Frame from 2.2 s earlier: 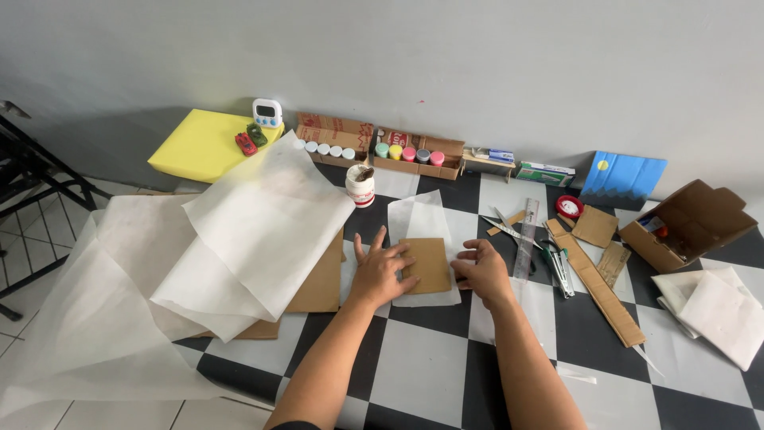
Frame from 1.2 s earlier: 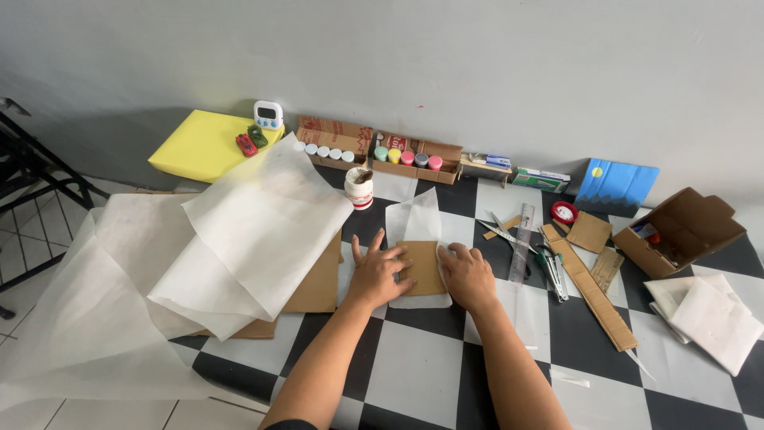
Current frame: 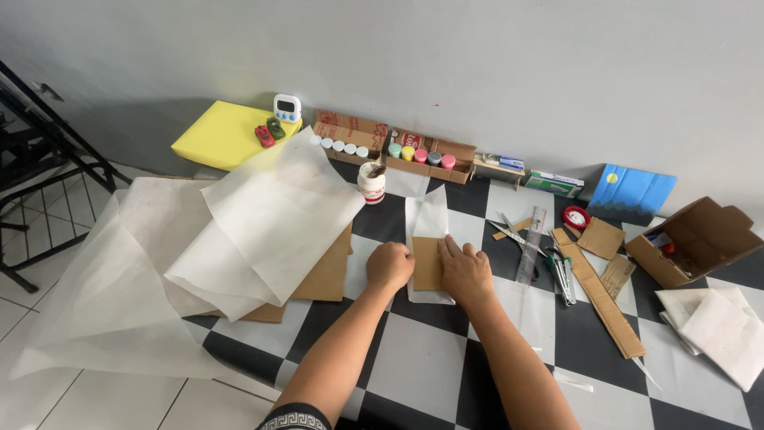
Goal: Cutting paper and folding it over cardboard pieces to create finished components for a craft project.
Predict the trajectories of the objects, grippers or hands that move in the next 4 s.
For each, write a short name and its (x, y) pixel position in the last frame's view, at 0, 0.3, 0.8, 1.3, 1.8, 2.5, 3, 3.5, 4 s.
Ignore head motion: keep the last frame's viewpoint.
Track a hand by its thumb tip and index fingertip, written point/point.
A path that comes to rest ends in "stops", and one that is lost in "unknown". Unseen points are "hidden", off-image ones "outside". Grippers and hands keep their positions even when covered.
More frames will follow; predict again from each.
white paper sheet: (429, 241) (429, 241) (430, 242) (431, 241) (433, 244) (429, 255) stops
brown cardboard square: (430, 263) (430, 263) (432, 264) (433, 265) (436, 268) (416, 270) stops
left hand: (410, 259)/(408, 258) (406, 261)/(406, 261) (415, 280)/(418, 248) (438, 277)/(428, 249) (436, 276)/(431, 238) (402, 289)/(425, 226) (401, 285)/(420, 228) (405, 295)/(419, 221) (403, 293)/(420, 230)
right hand: (454, 268)/(442, 244) (454, 268)/(443, 244) (456, 270)/(441, 245) (450, 274)/(440, 248) (436, 283)/(438, 256) (403, 298)/(426, 284) (415, 297)/(426, 283) (430, 288)/(425, 282) (433, 283)/(429, 279)

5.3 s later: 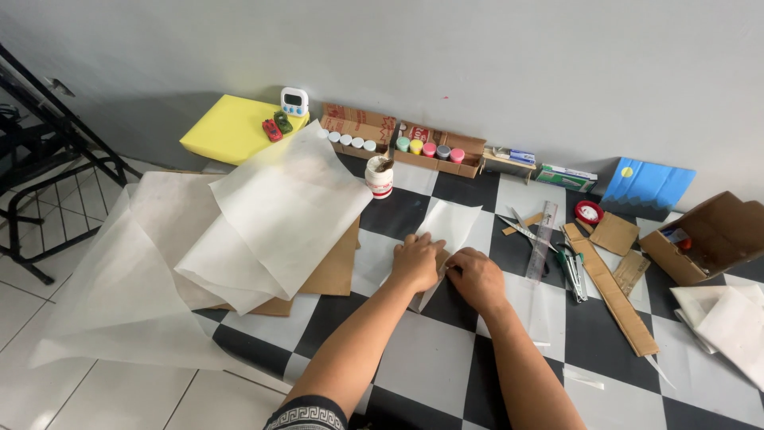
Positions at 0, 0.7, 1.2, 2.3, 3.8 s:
white paper sheet: (442, 245) (435, 243) (435, 240) (430, 242) (429, 257)
brown cardboard square: (438, 262) (439, 257) (438, 258) (425, 264) (424, 281)
left hand: (436, 273)/(442, 244) (431, 261)/(432, 233) (443, 265)/(427, 231) (407, 247)/(410, 229) (422, 236)/(419, 224)
right hand: (449, 273)/(448, 267) (439, 295)/(441, 289) (444, 284)/(446, 277) (443, 283)/(443, 273) (463, 246)/(465, 237)

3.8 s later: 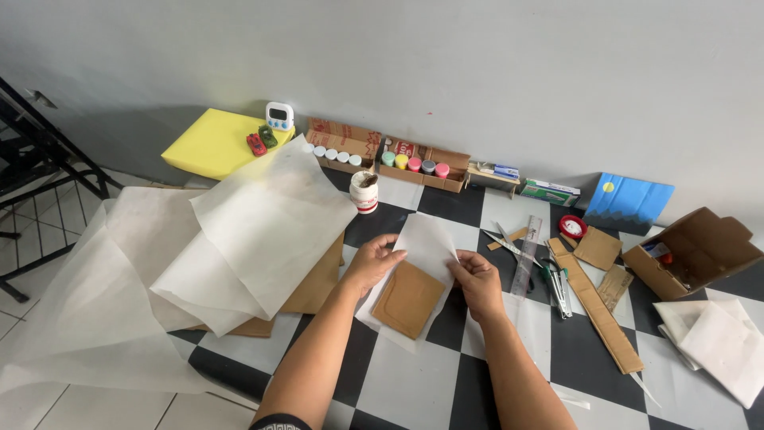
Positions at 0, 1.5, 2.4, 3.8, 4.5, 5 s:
white paper sheet: (414, 275) (422, 293) (456, 266) (440, 275) (428, 284) (430, 281)
brown cardboard square: (408, 300) (413, 321) (443, 279) (370, 253) stops
left hand: (407, 253)/(404, 241) (409, 263)/(413, 252) (419, 271)/(414, 261) (433, 224)/(427, 237) (411, 236)/(413, 247) (425, 245)/(418, 253)
right hand: (448, 263)/(450, 254) (457, 265)/(459, 260) (497, 254)/(503, 250) (472, 261)/(475, 256) stops

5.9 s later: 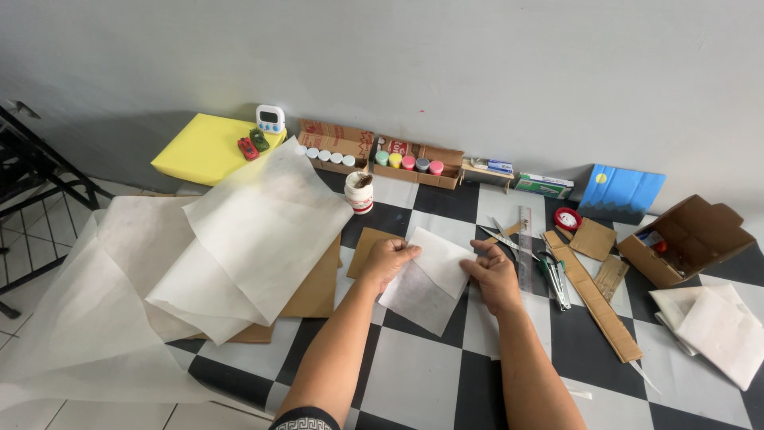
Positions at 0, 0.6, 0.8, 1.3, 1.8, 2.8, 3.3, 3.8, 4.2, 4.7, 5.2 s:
white paper sheet: (429, 281) (430, 281) (430, 281) (419, 310) (443, 233) (432, 214) (423, 214) (408, 218) (404, 211) stops
black-handled scissors: (513, 245) (513, 245) (513, 245) (513, 245) (513, 245) (524, 243) (515, 228) (435, 246) (439, 247) (443, 249) (500, 242)
left hand: (419, 249)/(413, 253) (424, 251)/(417, 253) (423, 252)/(416, 254) (431, 281)/(424, 275) (432, 244)/(421, 254) (444, 225)/(441, 242) (434, 221)/(441, 239) (425, 238)/(427, 241) (430, 230)/(441, 234) (430, 231)/(436, 231) (421, 227)/(425, 224)
right hand: (466, 264)/(474, 245) (469, 262)/(473, 246) (470, 261)/(475, 243) (440, 287)/(443, 283) (478, 240)/(479, 245) (535, 259)/(521, 242) (524, 229)/(531, 215) (439, 251)/(436, 235) (450, 286)/(442, 258) (450, 276)/(454, 243) (490, 262)/(487, 247)

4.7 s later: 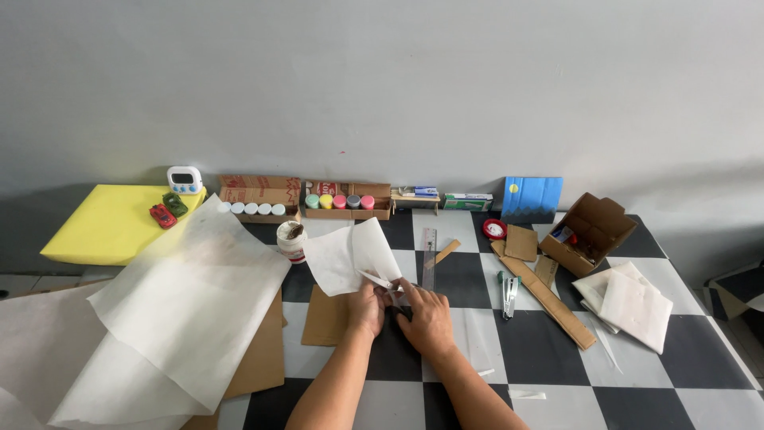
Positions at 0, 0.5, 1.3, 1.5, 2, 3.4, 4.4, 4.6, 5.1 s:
white paper sheet: (350, 257) (347, 258) (341, 260) (345, 259) (355, 261) (363, 261) (385, 268) stops
black-handled scissors: (392, 290) (441, 274) (421, 300) (415, 298) (405, 289) (413, 290) (454, 270) (458, 266) (456, 285)
left hand: (376, 272)/(382, 271) (366, 271)/(370, 265) (362, 272)/(370, 269) (365, 273)/(372, 274) (376, 275)/(394, 284) (385, 278)/(397, 278) (400, 290)/(398, 271) (380, 266)/(391, 269) (376, 270)/(383, 263)
right hand: (404, 314)/(401, 281) (437, 294)/(432, 279) (438, 301)/(411, 316) (430, 298)/(400, 311) (424, 298)/(390, 301) (423, 292)/(409, 295) (457, 277)/(453, 285) (449, 288)/(461, 278) (434, 290)/(442, 273)

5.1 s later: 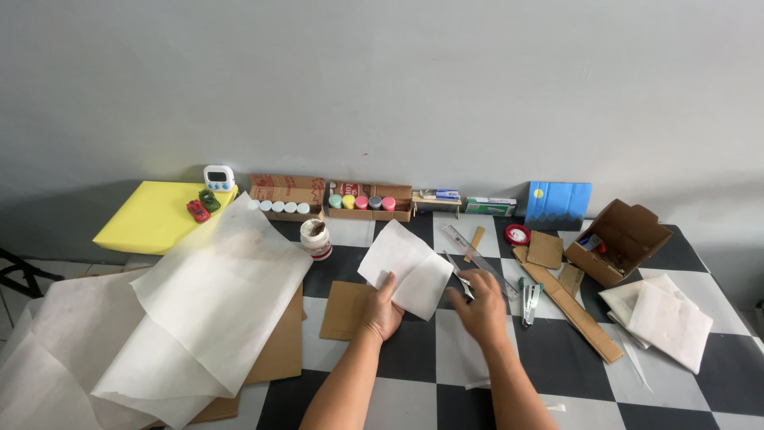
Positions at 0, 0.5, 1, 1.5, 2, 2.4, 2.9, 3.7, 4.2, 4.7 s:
white paper sheet: (403, 269) (406, 272) (411, 281) (428, 334) (399, 321) (393, 321) (400, 319) stops
brown cardboard square: (347, 311) (347, 311) (347, 311) (353, 307) (346, 284) (391, 297) (402, 309) (399, 311) stops
black-handled scissors: (463, 279) (453, 295) stops
small white paper offcut: hidden (426, 300) (484, 269) (471, 277) stops
left hand: (392, 268)/(400, 262) (398, 271)/(406, 264) (403, 272)/(404, 275) (375, 321)/(345, 279) (356, 297)/(336, 274) (405, 313)/(408, 303) (394, 327)/(385, 298) (405, 345)/(398, 281) (403, 345)/(389, 276) (397, 348)/(386, 273)
right hand: (450, 292)/(459, 275) (435, 302)/(453, 263) (499, 277)/(516, 265) (418, 345)/(423, 319) (413, 330)/(417, 306) (410, 326)/(412, 304) (426, 316)/(424, 301) (432, 302)/(427, 287) stops

